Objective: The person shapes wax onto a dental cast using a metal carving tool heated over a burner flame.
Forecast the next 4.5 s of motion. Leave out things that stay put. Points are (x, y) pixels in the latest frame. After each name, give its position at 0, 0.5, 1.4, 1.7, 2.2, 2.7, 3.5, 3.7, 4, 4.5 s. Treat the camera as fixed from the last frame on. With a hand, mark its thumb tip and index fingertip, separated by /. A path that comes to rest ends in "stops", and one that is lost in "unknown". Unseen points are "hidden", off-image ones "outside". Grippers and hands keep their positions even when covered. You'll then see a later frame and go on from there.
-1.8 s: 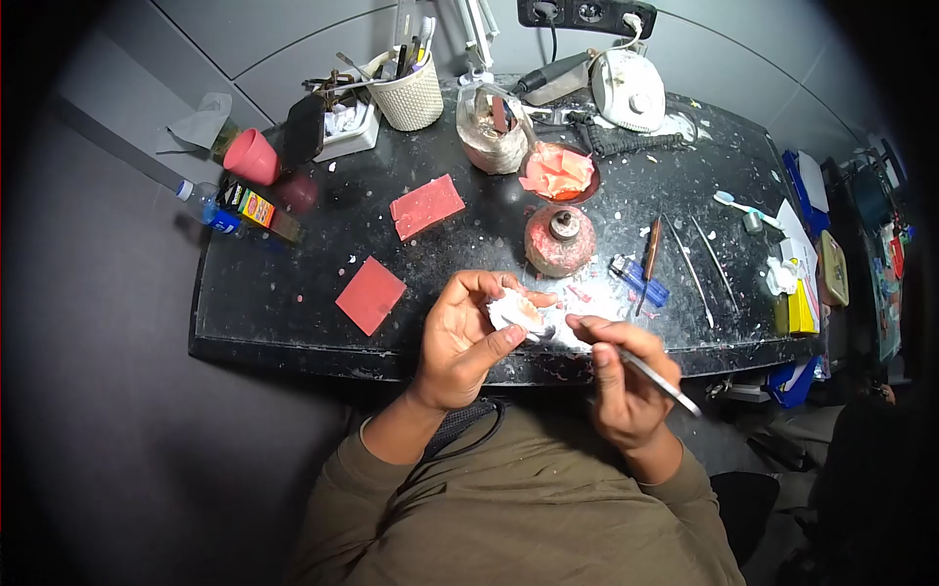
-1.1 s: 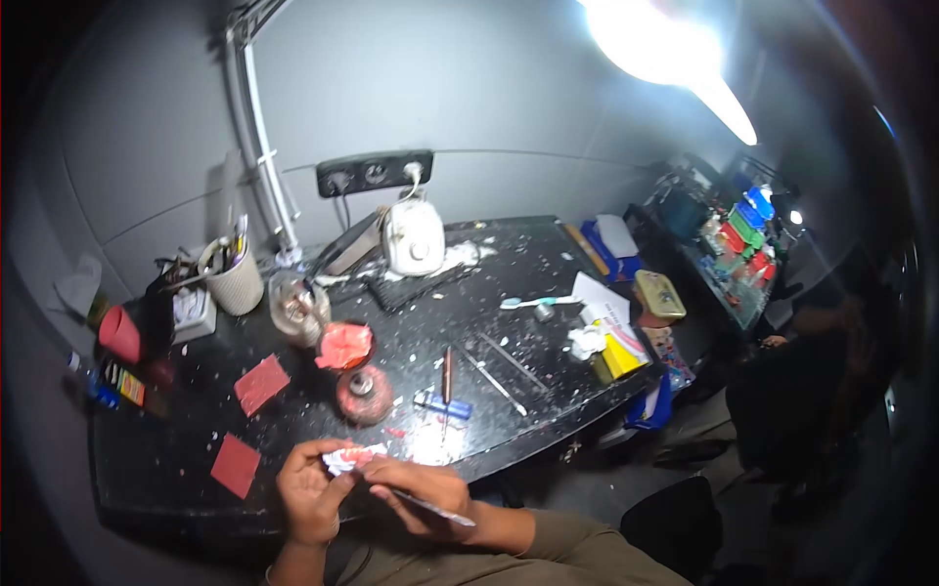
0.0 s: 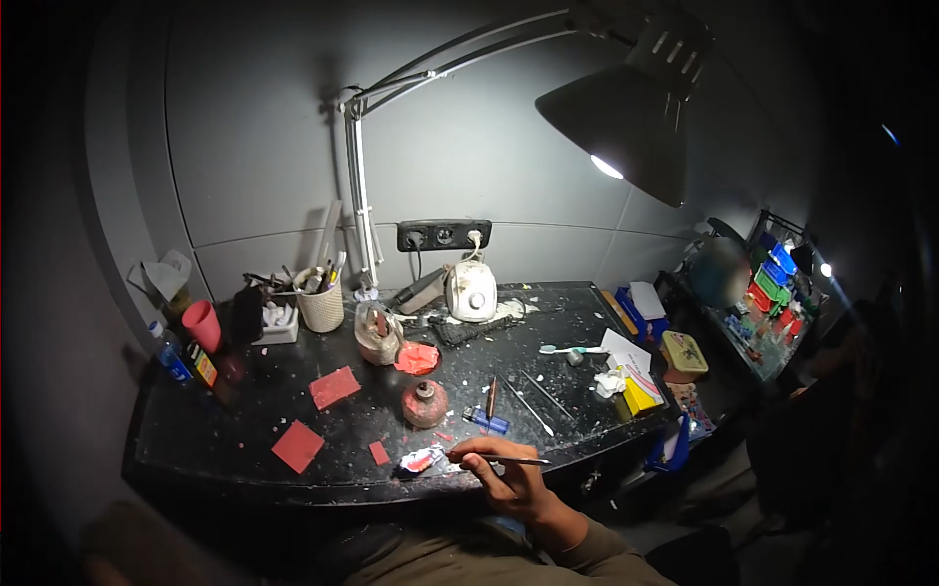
white dental cast with pink wax: (418, 460) (418, 460) (418, 460) (418, 460) (418, 460) (405, 455) (411, 428) stops
slim metal carving tool: (505, 460) (475, 463) (504, 439) (503, 442) (502, 410) (487, 420) (489, 424) (472, 444) (467, 461) (463, 463)
right hand: (466, 456)/(457, 451) (439, 465)/(431, 460) (467, 439)/(461, 437) (467, 437)/(460, 438) (475, 406)/(468, 409) (462, 419)/(456, 422) (448, 419)/(450, 407) (428, 432)/(428, 416) (421, 441)/(421, 424) (419, 439)/(416, 423)

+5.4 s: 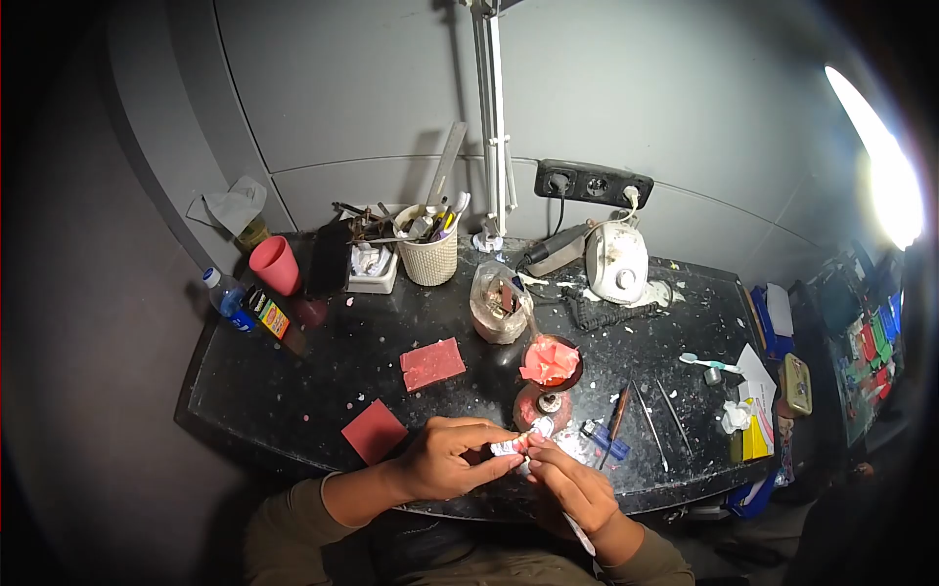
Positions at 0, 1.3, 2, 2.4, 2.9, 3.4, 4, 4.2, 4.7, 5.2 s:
slim metal carving tool: (572, 524) (582, 506) (580, 501) (592, 519) (584, 525) (574, 529) (578, 528) (583, 523) (587, 518) (616, 497)
right hand: (532, 472)/(537, 459) (541, 466)/(543, 457) (541, 464)/(545, 453) (539, 484)/(550, 469) (533, 486)/(544, 468) (530, 479)/(537, 468) (542, 474)/(542, 470) (534, 478)/(542, 467) (536, 475)/(545, 463) (568, 465)/(576, 453)

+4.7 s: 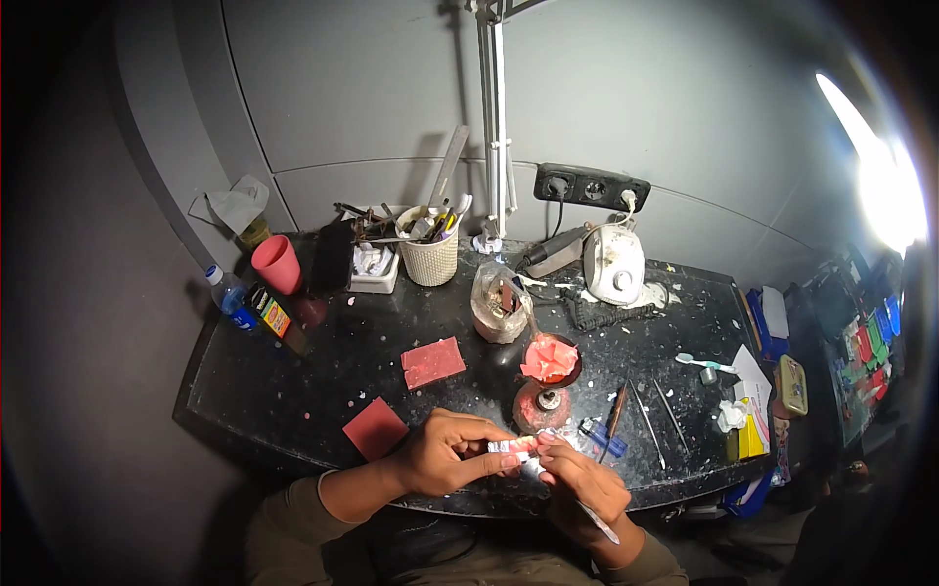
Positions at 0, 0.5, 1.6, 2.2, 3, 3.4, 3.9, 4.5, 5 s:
slim metal carving tool: (587, 511) (615, 490) (593, 512) (590, 518) (577, 528) (576, 529) (578, 527) (582, 521) (622, 488)
right hand: (537, 469)/(546, 457) (568, 459)/(576, 447) (542, 475)/(546, 460) (539, 483)/(548, 469) (524, 487)/(531, 471) (524, 487)/(528, 471) (529, 484)/(533, 467) (531, 479)/(535, 462) (601, 472)/(597, 460)

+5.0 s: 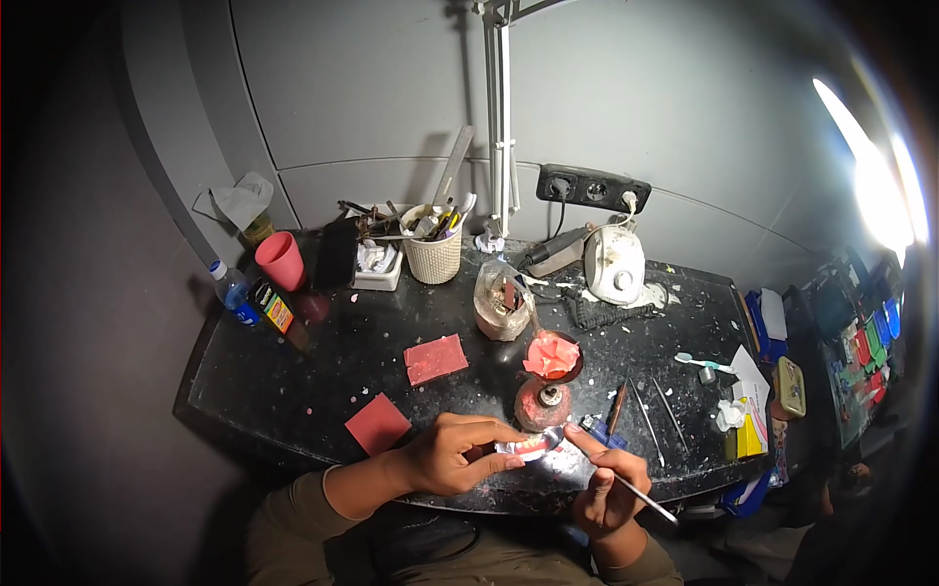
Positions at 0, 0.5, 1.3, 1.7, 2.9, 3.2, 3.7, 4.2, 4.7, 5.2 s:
white dental cast with pink wax: (524, 447) (513, 440) (494, 413) (490, 404) (495, 400) (494, 400) (496, 400) (511, 410) (513, 420) (512, 423)
slim metal carving tool: (624, 482) (600, 505) (586, 426) hidden hidden hidden hidden hidden hidden hidden
wooden-handled wax knife: (616, 410) (616, 410) (616, 410) (614, 419) (627, 367) (657, 367) (631, 372) (624, 379) (607, 401) (602, 408)
left hand: (513, 461)/(522, 443) (494, 429)/(522, 418) (469, 379)/(494, 392) (471, 375)/(497, 374) (476, 372)/(500, 368) (474, 371)/(499, 367) (475, 372)/(500, 367) (494, 392)/(514, 375) (503, 411)/(517, 391) (506, 413)/(517, 396)
right hand: (603, 466)/(599, 454) (558, 478)/(566, 466) (590, 434)/(605, 456) (624, 392)/(640, 406) (648, 355)/(646, 352) (684, 342)/(674, 340) (649, 353)/(642, 356) (640, 364)/(638, 366) (615, 397)/(621, 390) (595, 410)/(603, 399)

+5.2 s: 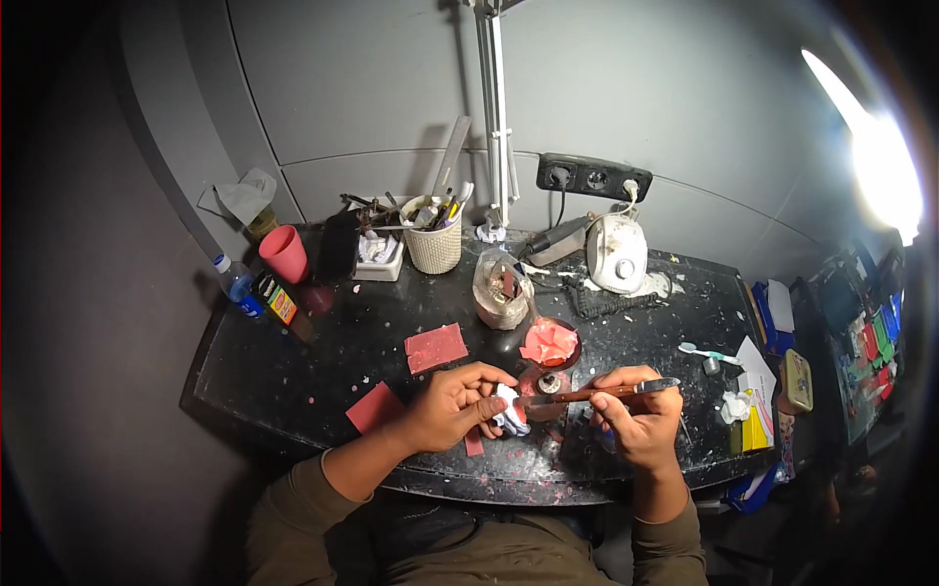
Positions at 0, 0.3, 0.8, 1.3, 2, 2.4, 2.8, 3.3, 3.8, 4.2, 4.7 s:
wooden-handled wax knife: (596, 394) (595, 395) (597, 394) (628, 361) (603, 385) (593, 394) (593, 396) (593, 396) (593, 401) (593, 402) (593, 393)
right hand: (592, 398)/(600, 386) (590, 400)/(599, 386) (595, 398)/(601, 385) (648, 356)/(651, 358) (619, 382)/(625, 375) (598, 395)/(603, 388) (599, 396)/(603, 387) (596, 397)/(602, 388) (599, 401)/(606, 391) (602, 397)/(605, 390) (601, 390)/(605, 384)

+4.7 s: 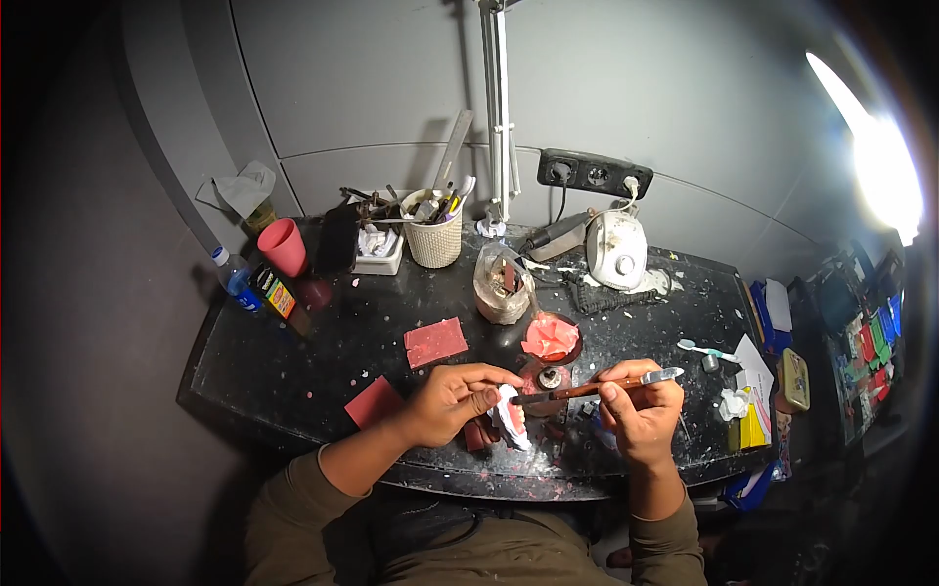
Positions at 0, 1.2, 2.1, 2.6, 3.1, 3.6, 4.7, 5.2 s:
white dental cast with pink wax: (512, 419) (513, 451) (510, 453) (508, 450) (507, 413) stops
wooden-handled wax knife: (594, 388) (628, 360) (621, 364) (621, 363) (622, 362) (612, 373) (599, 382) hidden
left hand: (502, 395)/(520, 380) (503, 433)/(527, 417) (495, 425)/(523, 414) (499, 423)/(524, 408) (497, 390)/(520, 378) (497, 388)/(516, 378) (499, 387)/(520, 383) (501, 393)/(520, 387)
right hand: (603, 385)/(607, 379) (649, 346)/(650, 350) (645, 348)/(646, 351) unknown

